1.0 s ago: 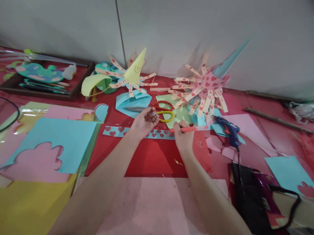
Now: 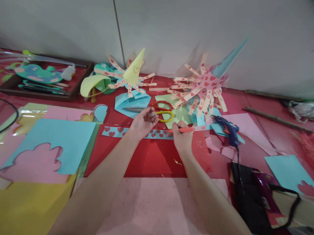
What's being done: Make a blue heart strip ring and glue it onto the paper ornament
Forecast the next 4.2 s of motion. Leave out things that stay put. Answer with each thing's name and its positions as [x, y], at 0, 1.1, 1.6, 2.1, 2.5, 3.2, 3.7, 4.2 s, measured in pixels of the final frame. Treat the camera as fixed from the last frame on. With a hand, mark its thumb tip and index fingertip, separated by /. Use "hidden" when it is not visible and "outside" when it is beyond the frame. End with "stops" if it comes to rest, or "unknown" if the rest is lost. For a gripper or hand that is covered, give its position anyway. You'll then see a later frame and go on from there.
left hand: [151, 109]/[152, 109] [151, 109]/[152, 109] [151, 109]/[152, 109] [151, 109]/[152, 109] [151, 108]/[152, 109] [153, 107]/[159, 107] [152, 110]/[155, 110] [153, 110]/[155, 110]
right hand: [174, 122]/[178, 132] [173, 124]/[179, 132] [173, 123]/[178, 132] [171, 123]/[177, 133] [179, 119]/[182, 130] [178, 118]/[178, 129] [172, 122]/[177, 132] [173, 123]/[177, 133]

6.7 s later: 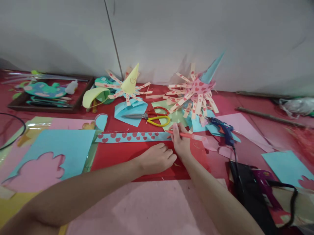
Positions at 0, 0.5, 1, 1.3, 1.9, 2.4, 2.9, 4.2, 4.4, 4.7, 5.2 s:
red marker pen: [185, 135] [183, 135] [181, 134] [180, 135] [181, 133] [178, 133] [177, 133] [179, 134] [180, 133] [179, 132] [177, 134]
left hand: [171, 157]/[168, 161] [162, 156]/[164, 159] stops
right hand: [174, 124]/[171, 131] [169, 124]/[171, 135] [163, 126]/[169, 137] [163, 127]/[169, 137] [163, 126]/[172, 135] [162, 126]/[171, 136] [161, 128]/[169, 137] [165, 126]/[172, 136] [164, 127]/[174, 137] [164, 126]/[172, 136] [162, 128]/[170, 137]

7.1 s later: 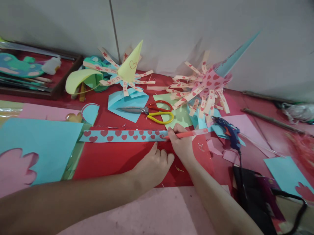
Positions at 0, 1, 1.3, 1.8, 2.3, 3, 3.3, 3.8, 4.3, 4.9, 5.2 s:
left hand: [163, 161]/[165, 162] [162, 160]/[165, 162] [163, 160]/[164, 162] [163, 161]/[165, 162] [163, 160]/[165, 161] [164, 160]/[165, 162] [163, 161]/[165, 161] [163, 161]/[165, 162] [162, 161]/[164, 162] [166, 161]/[172, 147] [168, 161]/[171, 145]
right hand: [169, 127]/[177, 137] [168, 126]/[176, 136] [170, 128]/[177, 137] [171, 125]/[177, 136] [169, 125]/[176, 136] [170, 125]/[177, 135] [170, 126]/[177, 136] [170, 125]/[177, 136] [175, 122]/[181, 134] stops

